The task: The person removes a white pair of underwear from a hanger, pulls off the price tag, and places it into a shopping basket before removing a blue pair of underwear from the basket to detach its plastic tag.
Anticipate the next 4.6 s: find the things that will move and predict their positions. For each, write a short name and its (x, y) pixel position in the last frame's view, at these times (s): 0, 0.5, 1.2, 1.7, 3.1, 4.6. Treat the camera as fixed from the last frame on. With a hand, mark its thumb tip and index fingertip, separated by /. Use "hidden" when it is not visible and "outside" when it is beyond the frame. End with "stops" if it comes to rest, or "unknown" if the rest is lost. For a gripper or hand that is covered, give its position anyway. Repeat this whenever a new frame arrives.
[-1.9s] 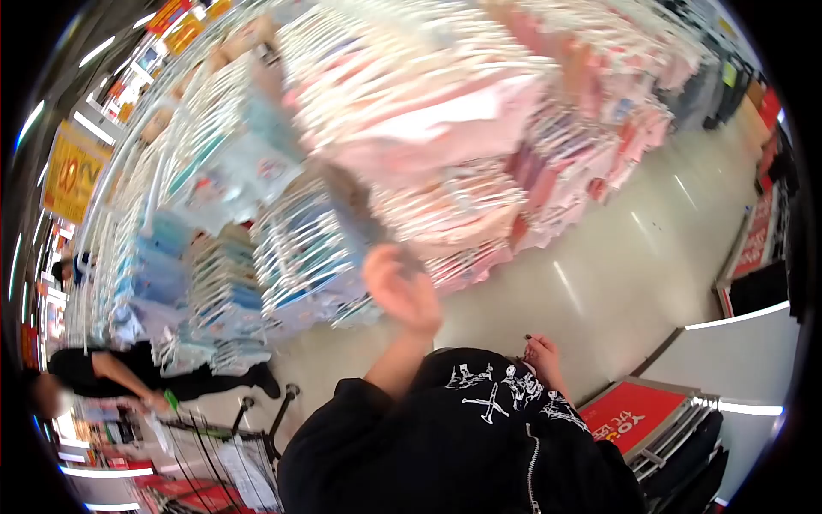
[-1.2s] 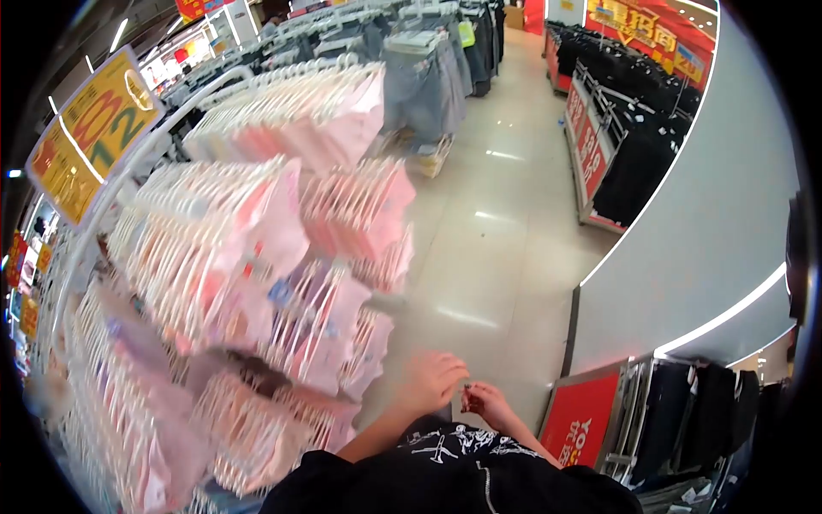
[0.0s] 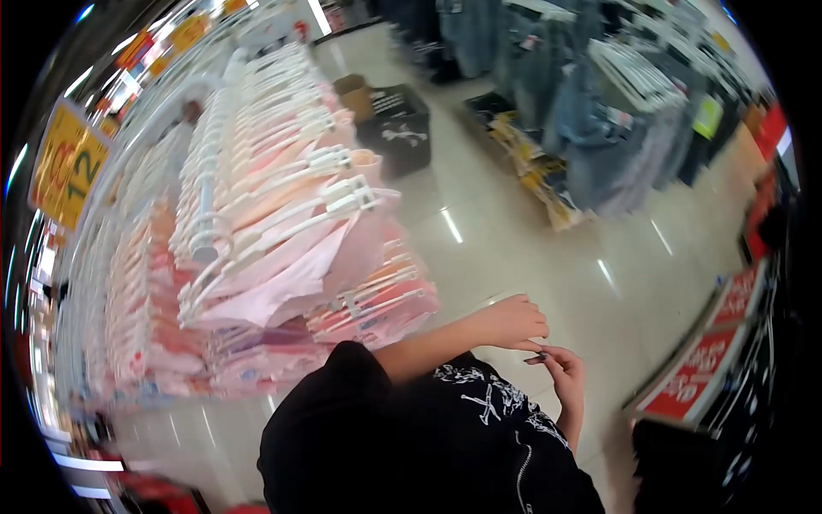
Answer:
left hand: (535, 351)/(536, 337) (522, 218)/(516, 216) (481, 113)/(480, 113) (465, 65)/(463, 66) (359, 102)/(360, 104) unknown
right hand: (544, 358)/(538, 349) (530, 225)/(527, 222) (492, 114)/(488, 114) (469, 63)/(467, 64) (396, 76)/(396, 78) unknown

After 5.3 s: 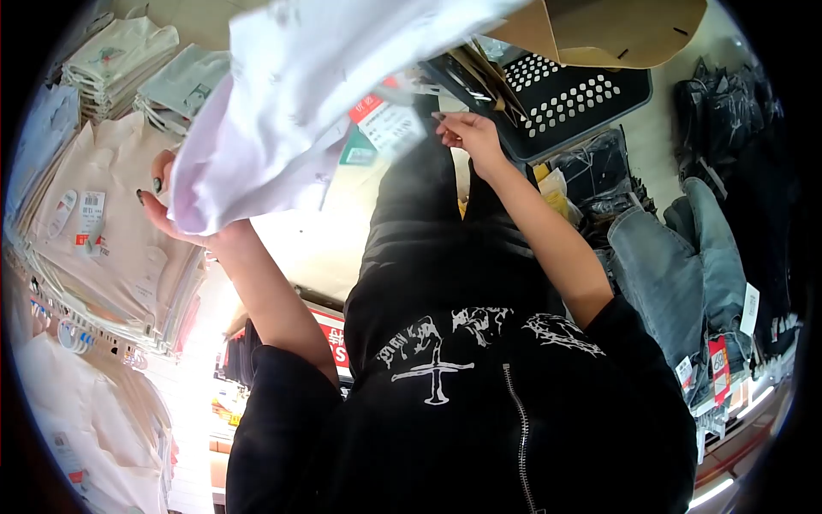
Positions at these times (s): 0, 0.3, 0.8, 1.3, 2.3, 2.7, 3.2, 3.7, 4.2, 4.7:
white underwear with price tags: (308, 96) (281, 149) (332, 146) (334, 149) (378, 144) (377, 148) (366, 157) (389, 194) (425, 208) (413, 216)
white plastic clip hanger: hidden (426, 88) (426, 73) (423, 76) (424, 76) (411, 73) (409, 101) (413, 115) (417, 102) (368, 140)
left hand: (151, 190)/(168, 156) (213, 174)/(224, 162) (260, 159)/(268, 161) (278, 151)/(288, 149) (329, 138)/(338, 137) (342, 135)/(343, 142) (335, 165)/(335, 172) (360, 212)/(365, 207) (403, 229)/(407, 225) (391, 228)/(395, 226)
right hand: (446, 120)/(439, 119) (439, 86)/(433, 98) (434, 74)/(430, 79) (439, 80)/(438, 84) (436, 69)/(432, 77) (412, 71)/(408, 74) (402, 98)/(397, 104) (401, 98)/(396, 111) (407, 98)/(404, 105) (334, 169)/(338, 175)

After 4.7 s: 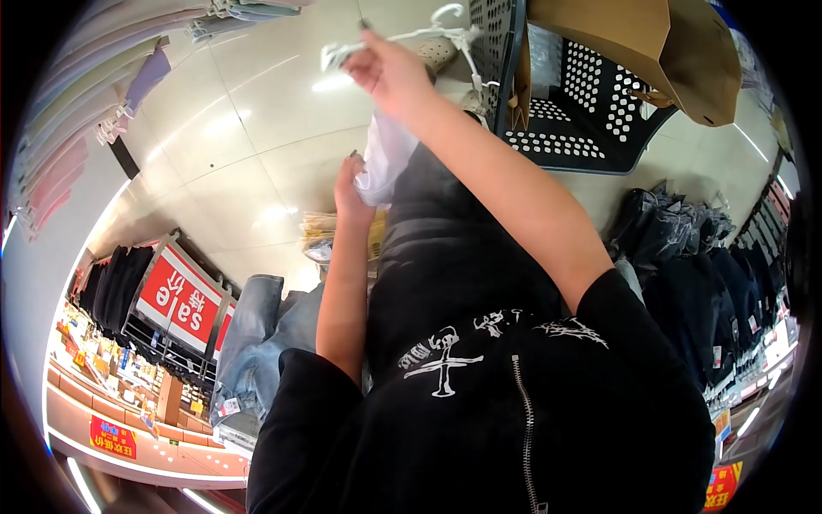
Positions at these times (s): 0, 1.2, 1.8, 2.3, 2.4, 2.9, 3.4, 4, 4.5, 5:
white underwear with price tags: (385, 157) (616, 403) (124, 393) (113, 381) (213, 407) (295, 374) (264, 376) (126, 417) (118, 434) outside
white plastic clip hanger: (429, 32) hidden hidden (168, 116) (96, 156) (152, 290) (104, 362) (148, 414) (152, 360) outside
left hand: (352, 158)/(358, 158) outside (68, 432)/(65, 429) outside outside (72, 379)/(44, 357) (134, 294)/(147, 273) unknown
right hand: (370, 37)/(364, 48) (624, 286)/(588, 284) (493, 28)/(369, 14) (267, 284)/(223, 235) (231, 307)/(185, 259) (249, 323)/(202, 329) (201, 373)/(218, 391) (225, 449)/(197, 415) (235, 409)/(225, 378) unknown

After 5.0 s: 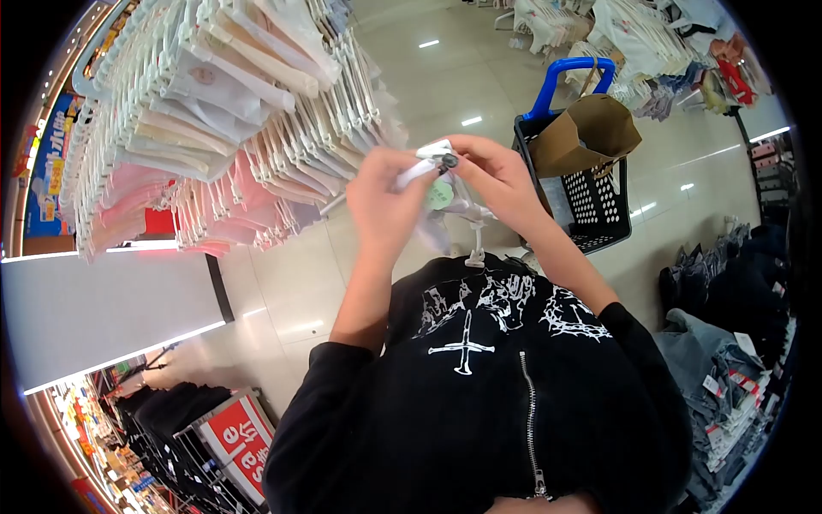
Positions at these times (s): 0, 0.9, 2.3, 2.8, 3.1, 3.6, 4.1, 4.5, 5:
white underwear with price tags: (437, 208) (420, 222) (434, 223) (440, 218) (439, 210) (437, 221) (417, 222) (408, 229) (414, 221)
white plastic clip hanger: (474, 209) (465, 222) (485, 227) (493, 215) (501, 221) (497, 223) (476, 220) (468, 230) (474, 219)
left hand: (426, 169)/(414, 163) (398, 180)/(391, 172) (418, 188)/(416, 185) (421, 177)/(420, 173) outside (486, 513)/outside (473, 455)/outside outside outside
right hand: (460, 164)/(444, 148) (443, 178)/(431, 172) (445, 190)/(440, 179) (447, 186)/(440, 176) (456, 192)/(450, 183) (451, 206)/(444, 197) (426, 205)/(421, 200) (415, 217)/(411, 211) (421, 207)/(416, 203)

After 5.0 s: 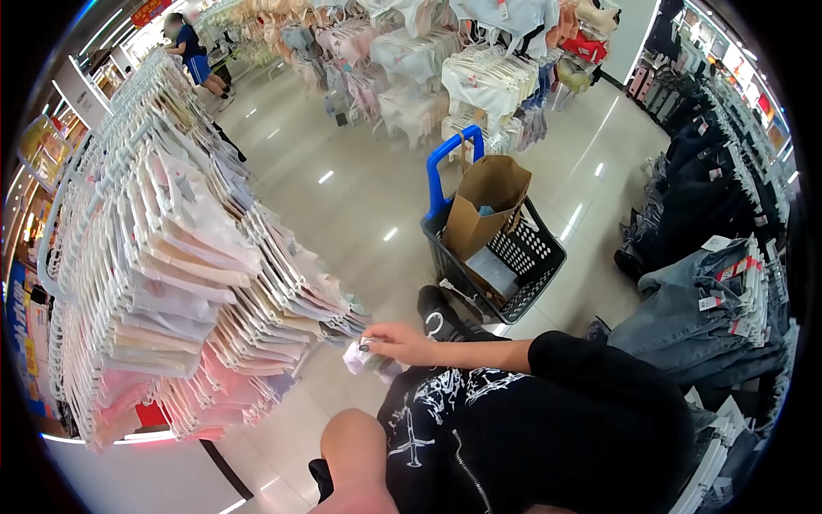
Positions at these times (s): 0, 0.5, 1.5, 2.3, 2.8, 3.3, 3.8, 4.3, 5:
white underwear with price tags: (369, 360) (350, 274) (399, 78) (282, 43) (258, 66) (257, 58) (243, 61) (234, 59) (230, 49)
white plastic clip hanger: (415, 337) (399, 258) (413, 81) (305, 32) (266, 33) (246, 58) (235, 61) (220, 70) (223, 53)
left hand: outside (356, 214)/(342, 220) (408, 75)/(407, 79) (266, 40)/(271, 43) (233, 47)/(236, 47) (219, 71)/(223, 71) (214, 78)/(217, 79) (232, 60)/(229, 58) (227, 49)/(226, 48)
right hand: (369, 347)/(364, 345) (357, 258)/(351, 260) (406, 84)/(399, 73) (314, 73)/(308, 77) (279, 82)/(275, 84) (275, 46)/(273, 49) (257, 45)/(258, 48) (232, 61)/(234, 63) (231, 48)/(231, 49)

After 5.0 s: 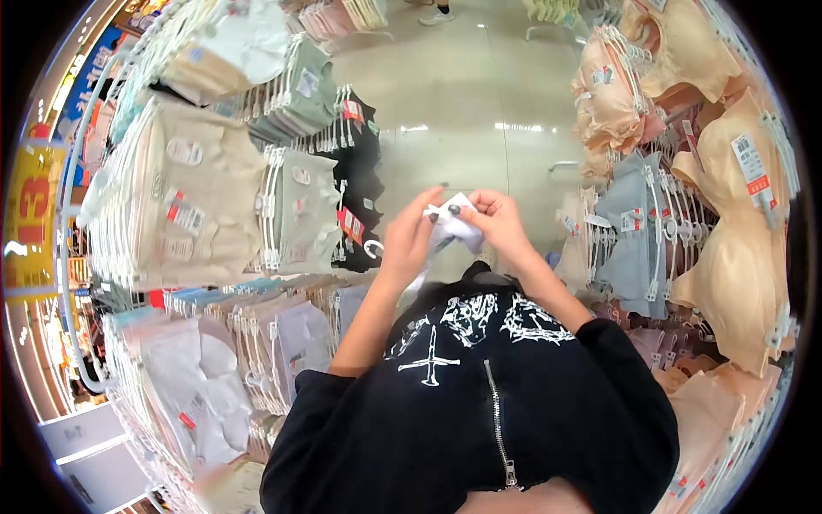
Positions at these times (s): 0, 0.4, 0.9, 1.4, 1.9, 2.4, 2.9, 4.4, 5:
white underwear with price tags: (446, 231) (473, 154) (438, 32) (395, 5) outside outside outside (195, 41) (166, 81)
white plastic clip hanger: (401, 249) (439, 167) (413, 44) (369, 13) outside outside outside (193, 40) (162, 84)
left hand: (433, 218)/(434, 196) (457, 124)/(455, 124) (430, 14)/(428, 20) outside outside outside outside (182, 52)/(182, 53) (159, 93)/(159, 95)
right hand: (458, 213)/(458, 215) (492, 125)/(485, 123) (452, 17)/(447, 16) outside outside outside outside (187, 50)/(187, 52) (157, 85)/(155, 88)

